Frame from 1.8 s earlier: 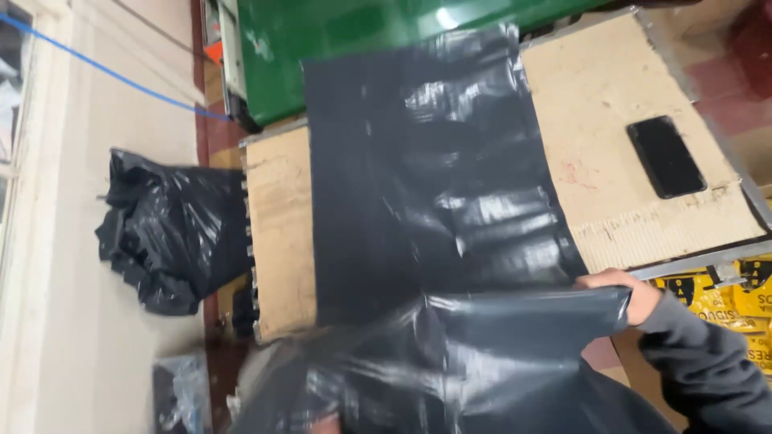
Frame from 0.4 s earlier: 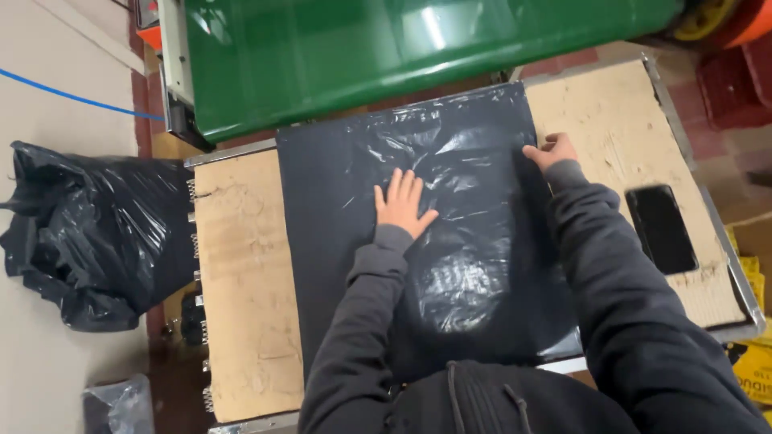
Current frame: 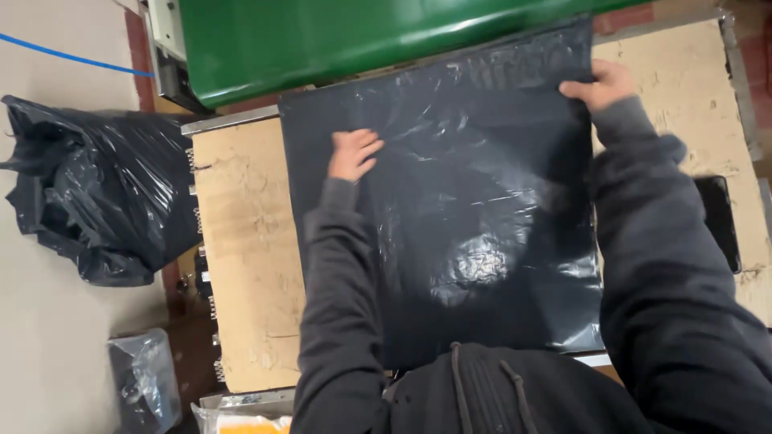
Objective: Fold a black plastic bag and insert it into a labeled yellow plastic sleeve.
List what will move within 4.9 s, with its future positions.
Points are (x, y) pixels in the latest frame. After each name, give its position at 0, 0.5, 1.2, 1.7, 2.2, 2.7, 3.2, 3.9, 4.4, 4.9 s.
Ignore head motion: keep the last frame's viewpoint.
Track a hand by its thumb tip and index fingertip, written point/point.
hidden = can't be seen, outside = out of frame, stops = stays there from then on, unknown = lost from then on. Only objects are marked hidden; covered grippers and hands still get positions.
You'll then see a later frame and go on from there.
black plastic bag: (446, 211) (458, 261) (484, 271) (486, 291) (468, 298) (502, 296) (512, 302) (452, 277) (465, 261) (441, 306)
yellow labeled plastic sleeve: (251, 426) (251, 426) (251, 426) (251, 426) (251, 426) (251, 426) (251, 426) (251, 426) outside outside
left hand: (360, 149)/(376, 139) (310, 197)/(302, 186) (328, 283)/(329, 277) (470, 299)/(459, 266) (393, 361)/(386, 326) (453, 277)/(458, 303) (468, 285)/(448, 266) outside outside outside
right hand: (564, 93)/(566, 79) (594, 187)/(586, 177) (623, 229)/(631, 227) (481, 301)/(491, 264) (483, 329)/(491, 291) (509, 334)/(499, 331) (574, 302)/(576, 287) (475, 264)/(474, 246) (491, 252)/(491, 237) (472, 291)/(465, 278)

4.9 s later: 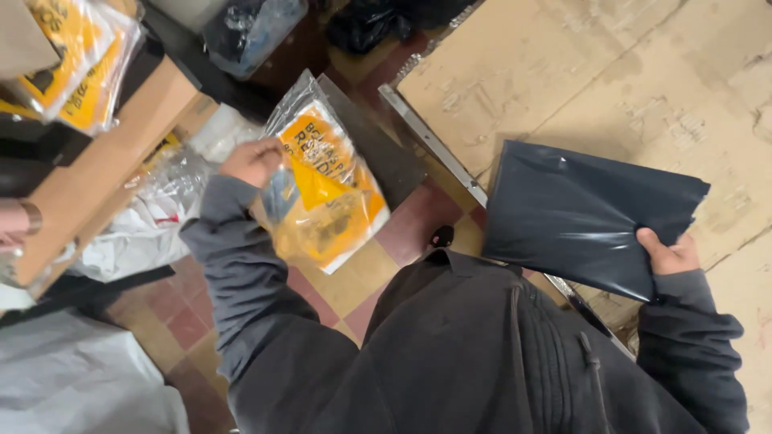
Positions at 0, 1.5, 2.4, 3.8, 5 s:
black plastic bag: (589, 217) (586, 280) (559, 210) hidden hidden
yellow labeled plastic sleeve: (308, 211) (612, 103) (599, 103) outside hidden
left hand: (279, 159)/(285, 161) (637, 176)/(670, 142) (526, 153)/(547, 132) (751, 232)/(749, 234) (690, 82)/(698, 91)
right hand: (642, 233)/(644, 221) (626, 326)/(623, 318) (645, 210)/(645, 215) outside (600, 397)/(595, 410)

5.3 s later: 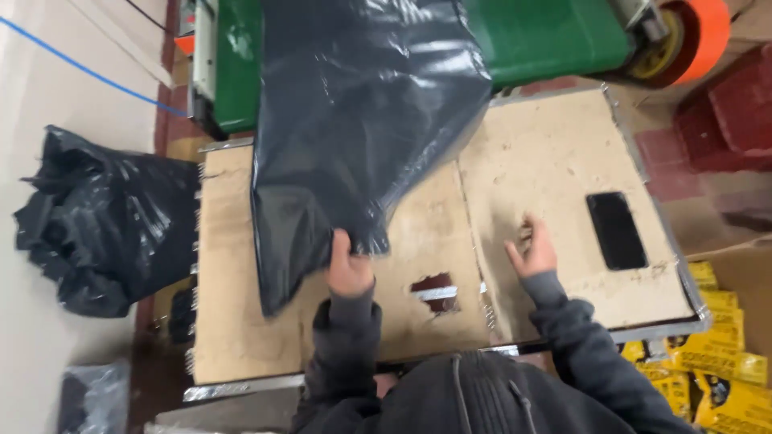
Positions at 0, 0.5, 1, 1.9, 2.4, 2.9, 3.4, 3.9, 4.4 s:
black plastic bag: (356, 121) (363, 259) (413, 225) (398, 217) (408, 229) (420, 245) (408, 250) (413, 263) (414, 275)
left hand: (345, 235)/(342, 222) (257, 267)/(272, 224) (298, 321)/(283, 328) (398, 187)/(387, 163) (250, 181)/(289, 182) (290, 195)/(293, 179) (284, 296)/(286, 282) (411, 258)/(401, 229) (343, 347)/(335, 306)
right hand: (510, 244)/(530, 219) (542, 297)/(530, 284) (543, 291)/(552, 287) (471, 125)/(491, 119) (511, 165)/(507, 160) (485, 157)/(483, 147) (535, 245)/(533, 240) (409, 254)/(414, 221) (445, 300)/(448, 264)

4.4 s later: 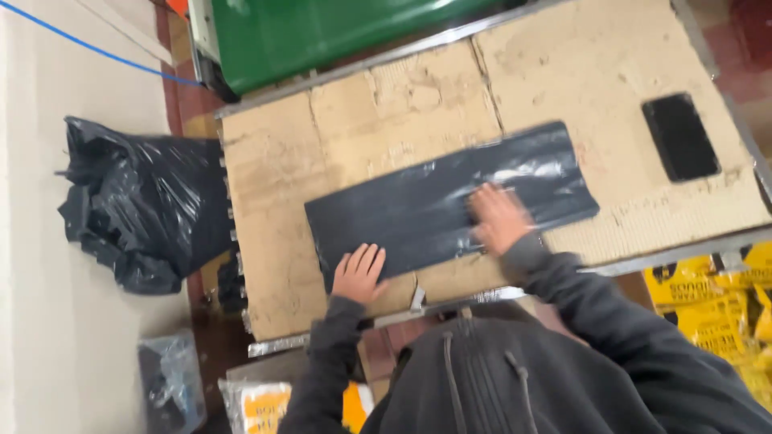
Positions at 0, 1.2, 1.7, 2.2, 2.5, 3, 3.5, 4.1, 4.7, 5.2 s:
black plastic bag: (449, 203) (527, 208) (465, 221) (486, 193) (484, 202) (449, 272) (555, 258) (497, 236) (422, 285) (416, 323)
yellow labeled plastic sleeve: (277, 410) (277, 410) (277, 410) (328, 433) outside (310, 430) (354, 254) (355, 242) (340, 227) (357, 273)
left hand: (384, 278)/(372, 240) (501, 175)/(479, 164) (415, 349)/(409, 341) (395, 422)/(384, 418) (377, 427)/(376, 424) outside (405, 250)/(403, 246) (408, 280)/(383, 261) (358, 304)/(345, 292) (374, 351)/(371, 329)
right hand: (482, 224)/(484, 188) (589, 186)/(601, 165) (497, 205)/(487, 187) (527, 183)/(517, 166) (522, 190)/(513, 175) (483, 248)/(485, 242) (602, 257)/(594, 243) (542, 229)/(533, 219) (445, 234)/(438, 227) (444, 275)/(446, 271)

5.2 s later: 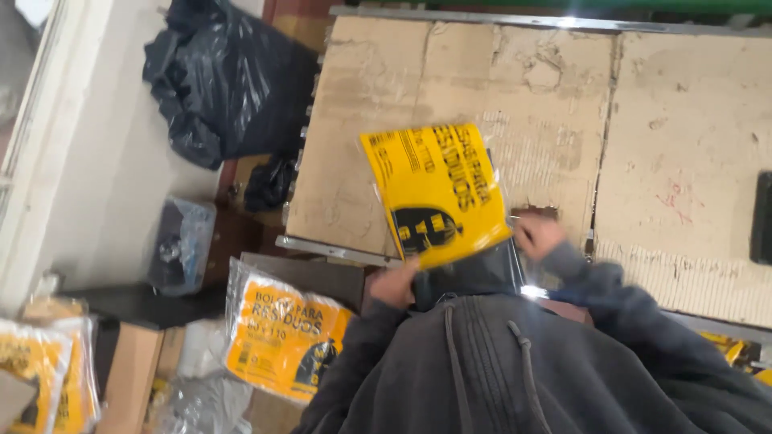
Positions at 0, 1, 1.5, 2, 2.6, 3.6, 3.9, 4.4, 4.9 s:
yellow labeled plastic sleeve: (437, 193) (677, 313) outside hidden hidden hidden hidden hidden hidden
black plastic bag: hidden hidden hidden hidden outside (534, 235) (536, 213) (540, 209) (527, 209)
left hand: (410, 277)/(416, 256) (564, 299)/(575, 291) (640, 274)/(639, 274) (572, 171)/(565, 178) (545, 95)/(553, 93) (527, 215)/(526, 198) (456, 225)/(440, 206) (395, 280)/(380, 274) (570, 171)/(573, 141)
right hand: (515, 230)/(517, 229) (692, 353)/(679, 328) outside outside outside (727, 364)/(710, 349) (680, 285)/(682, 283) (666, 339)/(680, 339) (674, 139)/(710, 131)

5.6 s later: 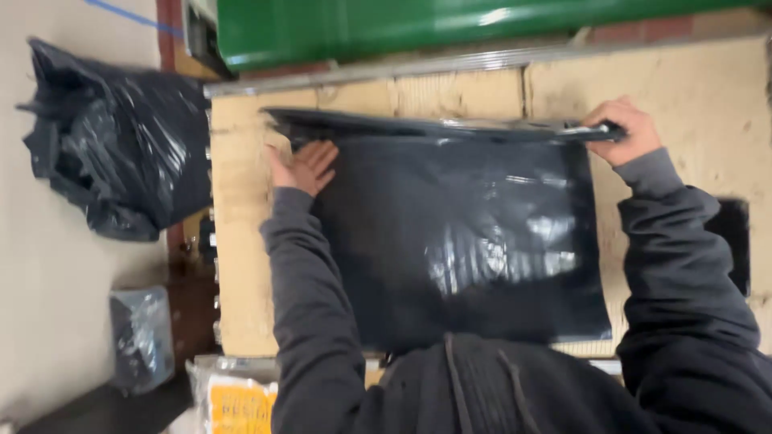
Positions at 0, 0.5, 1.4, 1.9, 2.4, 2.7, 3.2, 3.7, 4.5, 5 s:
black plastic bag: (452, 229) (453, 232) (456, 256) (459, 270) (496, 282) (532, 246) (531, 271) (524, 251) (517, 223) (491, 245)
yellow labeled plastic sleeve: (241, 407) (241, 407) (241, 407) (241, 407) (241, 407) (241, 407) (241, 407) (241, 407) outside outside
left hand: (268, 149)/(317, 144) (323, 151)/(311, 128) (424, 280)/(416, 252) (372, 345)/(364, 314) (462, 277)/(463, 286) (465, 254)/(451, 255) (523, 241)/(510, 224) (475, 377)/(461, 366) outside outside
right hand: (587, 140)/(586, 129) (556, 122)/(555, 109) (474, 291)/(478, 267) (510, 301)/(526, 268) (498, 342)/(490, 333) (565, 313)/(541, 304) (625, 304)/(637, 277) (549, 247)/(553, 237) (549, 263)/(548, 248) (527, 292)/(520, 274)

